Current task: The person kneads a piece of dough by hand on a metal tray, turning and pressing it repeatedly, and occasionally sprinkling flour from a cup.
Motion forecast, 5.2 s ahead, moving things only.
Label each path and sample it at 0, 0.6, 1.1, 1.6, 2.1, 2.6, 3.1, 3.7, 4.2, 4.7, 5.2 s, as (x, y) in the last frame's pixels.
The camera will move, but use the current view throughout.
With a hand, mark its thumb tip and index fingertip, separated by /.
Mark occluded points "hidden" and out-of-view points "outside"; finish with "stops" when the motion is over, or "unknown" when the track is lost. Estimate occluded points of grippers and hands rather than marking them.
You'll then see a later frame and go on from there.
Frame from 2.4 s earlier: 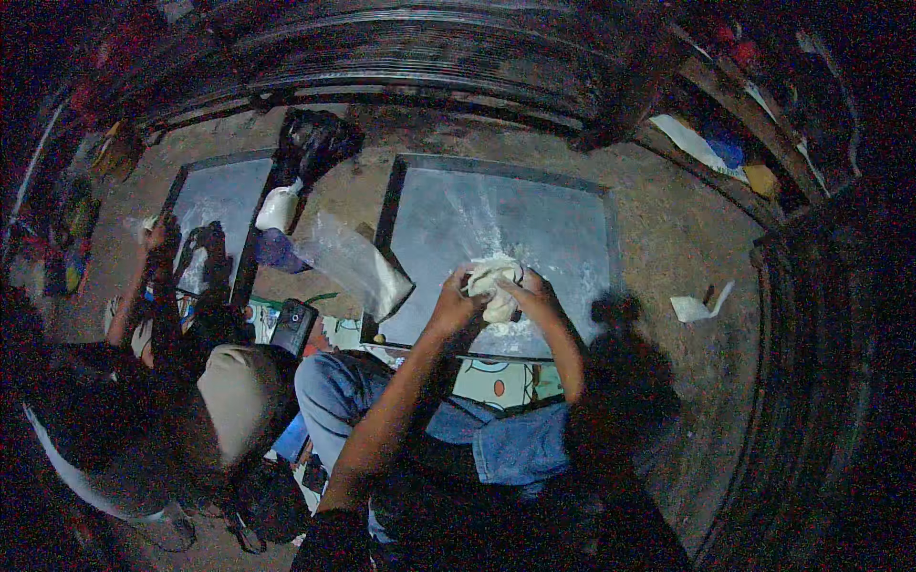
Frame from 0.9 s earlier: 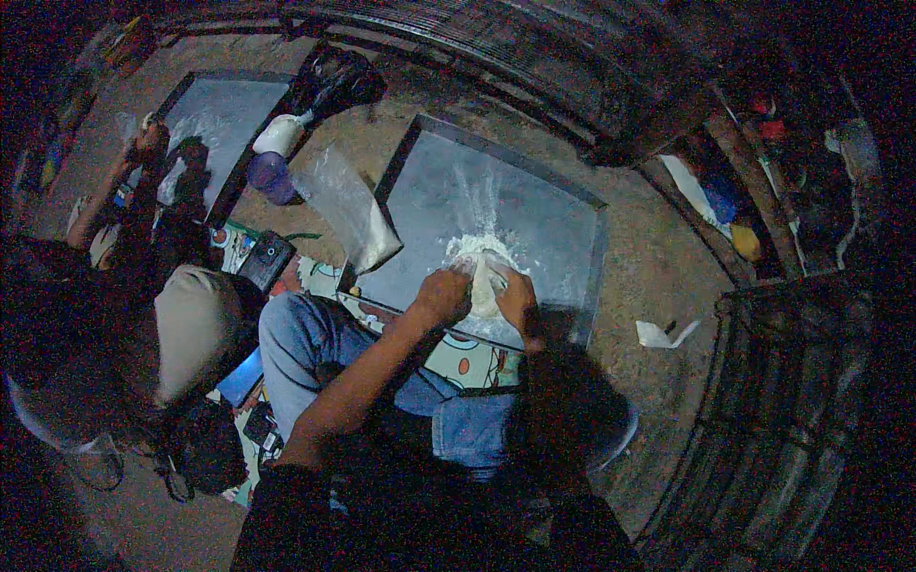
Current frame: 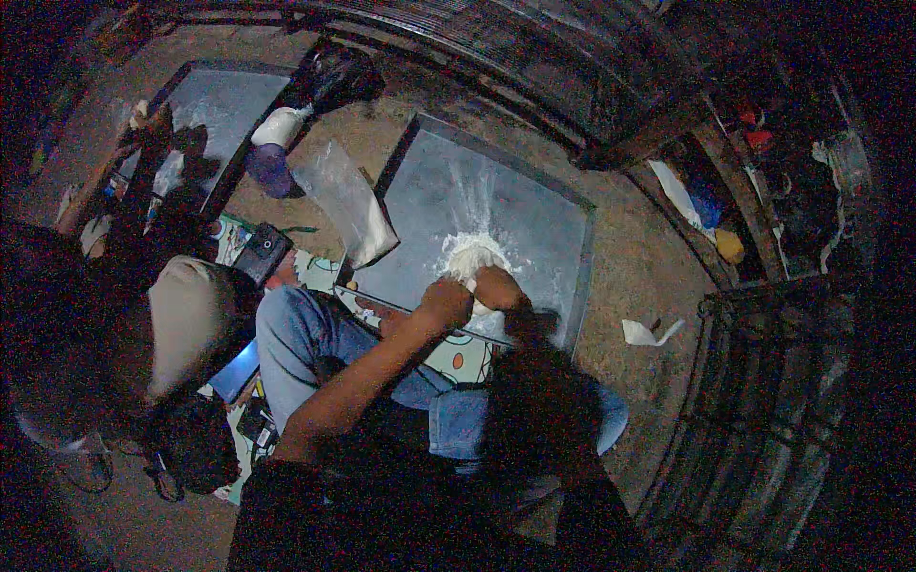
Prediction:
white dough piece: (471, 272) (471, 272) (469, 277) (479, 280) (473, 274) (473, 270) (481, 276) (487, 287) (471, 276) (480, 276) (477, 271)
left hand: (461, 307)/(457, 306) (462, 302)/(459, 296) (458, 307)/(457, 295) (464, 322)/(463, 316) (469, 319)/(462, 318) (473, 317)/(473, 308) (461, 299)/(457, 296) (480, 284)/(476, 260) (471, 310)/(469, 303) (474, 310)/(473, 304) (484, 324)/(481, 318)
right hand: (472, 288)/(478, 285) (485, 312)/(485, 308) (473, 314)/(476, 312) (494, 321)/(497, 314) (476, 295)/(476, 267) (477, 287)/(478, 279) (505, 279)/(502, 270) (502, 290)/(508, 284) (491, 324)/(494, 319) (508, 325)/(510, 321) (509, 322)/(509, 320)

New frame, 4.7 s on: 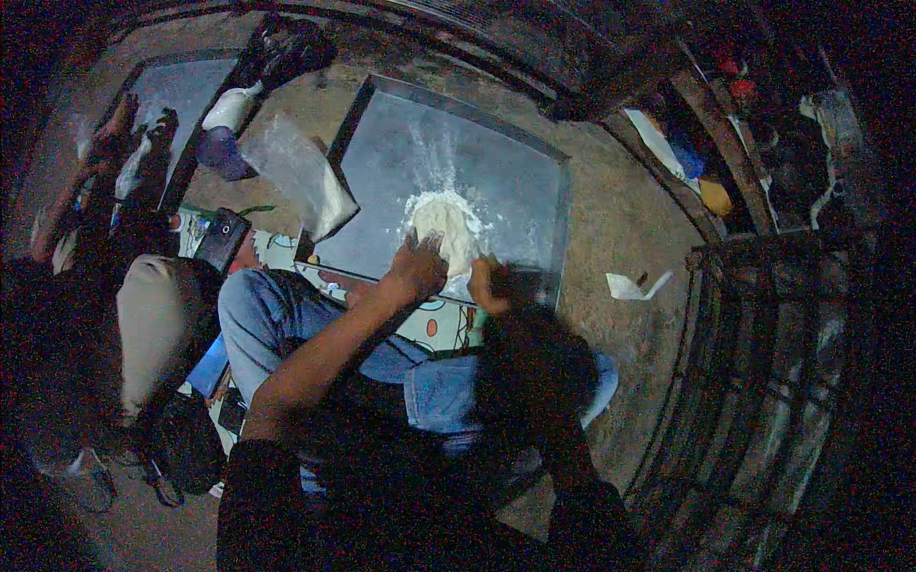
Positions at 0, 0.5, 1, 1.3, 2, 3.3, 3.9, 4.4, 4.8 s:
white dough piece: (444, 237) (441, 232) (451, 230) (460, 229) (470, 225) (422, 228) (426, 222) (423, 222) (441, 223)
left hand: (440, 273)/(438, 266) (450, 286)/(448, 280) (431, 226)/(423, 210) (441, 224)/(434, 215) (456, 202)/(452, 186) (413, 241)/(410, 234) (427, 247)/(421, 239) (422, 255)/(418, 253) (422, 242)/(420, 240)
right hand: (476, 284)/(478, 280) (477, 282)/(477, 279) (474, 278)/(474, 278) (482, 272)/(484, 261) (480, 222)/(493, 206) (436, 236)/(420, 208) (432, 233)/(432, 207) (440, 221)/(428, 208) (440, 253)/(434, 227)

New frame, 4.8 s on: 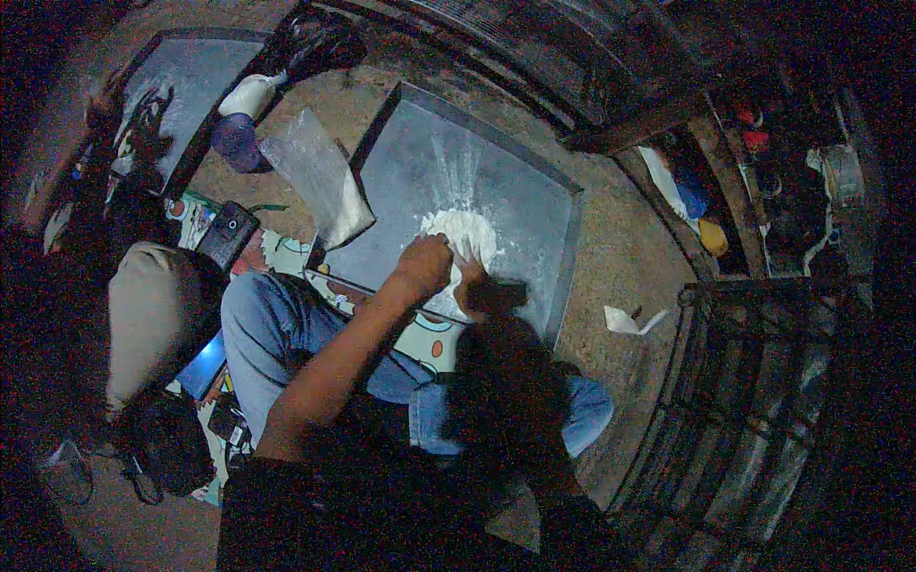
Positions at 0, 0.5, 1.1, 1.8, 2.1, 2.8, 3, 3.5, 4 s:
left hand: (442, 264)/(438, 261) (426, 265)/(423, 258) (442, 285)/(437, 281) (445, 282)/(439, 277) (443, 268)/(440, 262) (458, 252)/(453, 242) (457, 246)/(451, 243) (448, 227)/(451, 215) (446, 258)/(447, 241)
right hand: (456, 277)/(451, 249) (456, 252)/(454, 252) (460, 285)/(458, 272) (466, 269)/(469, 258) (451, 269)/(454, 270) (474, 248)/(477, 244) (465, 249)/(467, 248) (467, 236)/(470, 233) (479, 233)/(479, 228)

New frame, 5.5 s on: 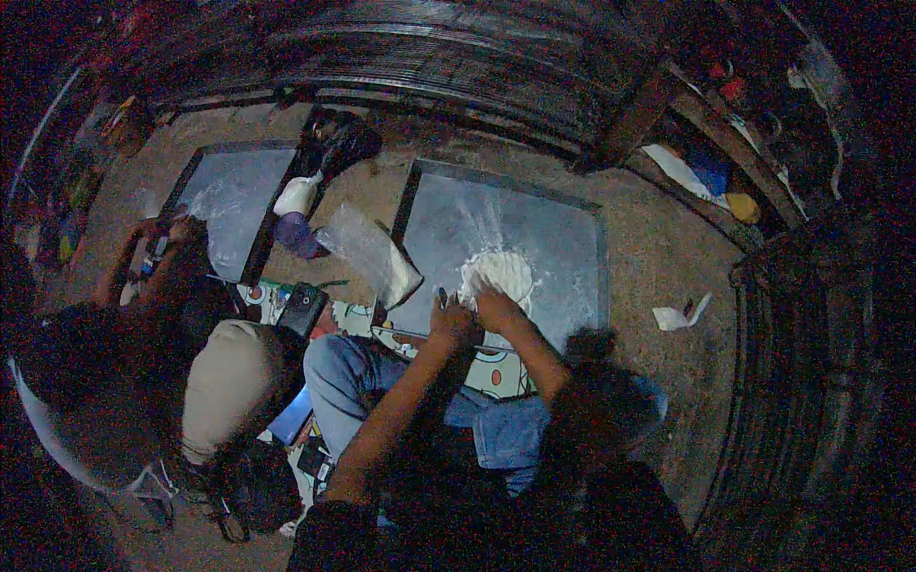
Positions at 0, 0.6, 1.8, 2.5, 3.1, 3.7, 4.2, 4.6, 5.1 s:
white dough piece: (497, 282) (489, 281) (476, 281) (486, 276) (482, 279) (465, 283) (472, 288) (478, 280) (476, 287)
left hand: (474, 328)/(469, 316) (461, 302)/(461, 280) (469, 337)/(469, 321) (488, 325)/(485, 320) (474, 302)/(474, 293) (480, 308)/(475, 300) (481, 320)/(478, 316) (481, 296)/(475, 281) (466, 294)/(461, 294)
right hand: (479, 312)/(475, 289) (470, 328)/(470, 321) (479, 337)/(481, 333) (497, 330)/(497, 322) (496, 303)/(499, 303) (493, 298)/(495, 294) (489, 310)/(490, 304) (495, 292)/(499, 288) (490, 288)/(486, 272)

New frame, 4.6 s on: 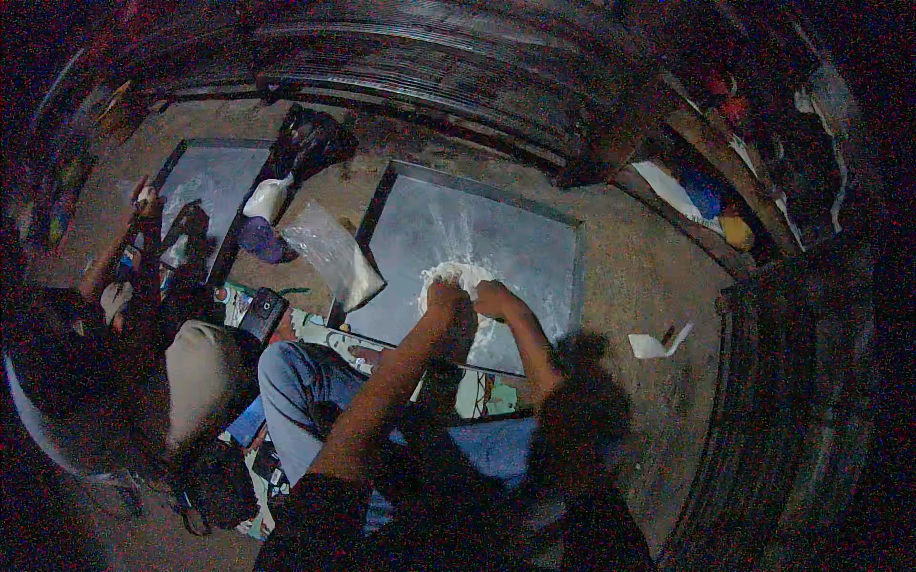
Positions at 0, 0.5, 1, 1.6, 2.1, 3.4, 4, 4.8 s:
white dough piece: (461, 289) (458, 296) (472, 296) (474, 304) (479, 297) (441, 296) (450, 295) (458, 300)
left hand: (462, 305)/(459, 289) (448, 303)/(443, 302) (457, 310)/(454, 302) (466, 290)/(464, 278) (466, 298)/(465, 281) (450, 329)/(449, 316) (464, 325)/(466, 313) (445, 353)/(448, 337)
right hand: (476, 303)/(481, 299) (472, 298)/(470, 281) (470, 305)/(472, 302) (476, 295)/(480, 293) (471, 313)/(470, 293) (470, 314)/(472, 315) (463, 333)/(467, 330) (463, 347)/(465, 344)

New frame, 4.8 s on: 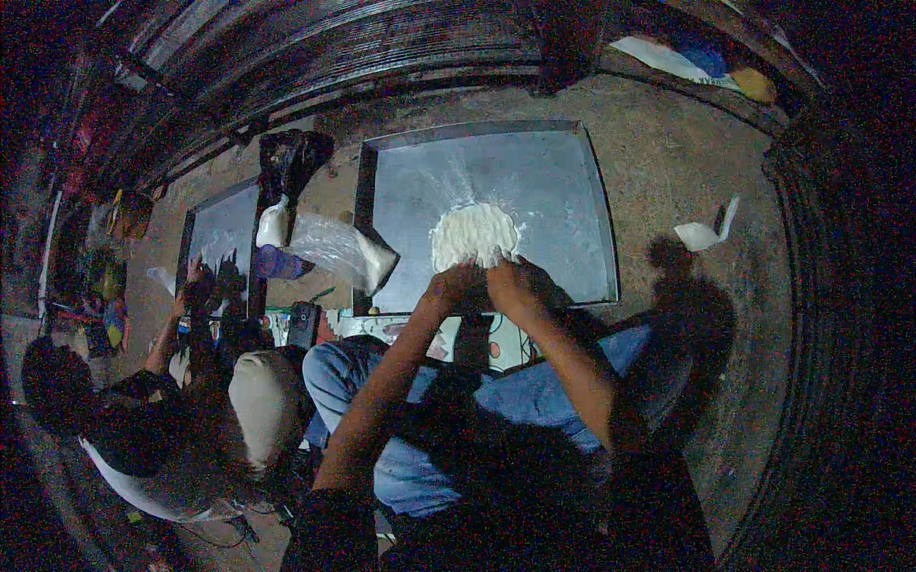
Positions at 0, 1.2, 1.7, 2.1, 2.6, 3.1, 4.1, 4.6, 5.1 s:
white dough piece: (475, 239) (465, 239) (465, 242) (476, 234) (478, 227) (465, 235) (492, 250) stops
left hand: (481, 296)/(480, 279) (456, 303)/(464, 293) (444, 306)/(456, 296) (457, 298)/(463, 286) (470, 267)/(459, 266) (444, 250)/(431, 250) (476, 270)/(475, 256) (482, 277)/(479, 272) (484, 286)/(478, 265)
right hand: (496, 284)/(499, 281) (472, 272)/(472, 267) (464, 284)/(472, 257) (488, 256)/(489, 246) (495, 239)/(518, 214) (485, 235)/(509, 209) (502, 272)/(489, 244) (510, 277)/(499, 252) (507, 261)/(510, 230)

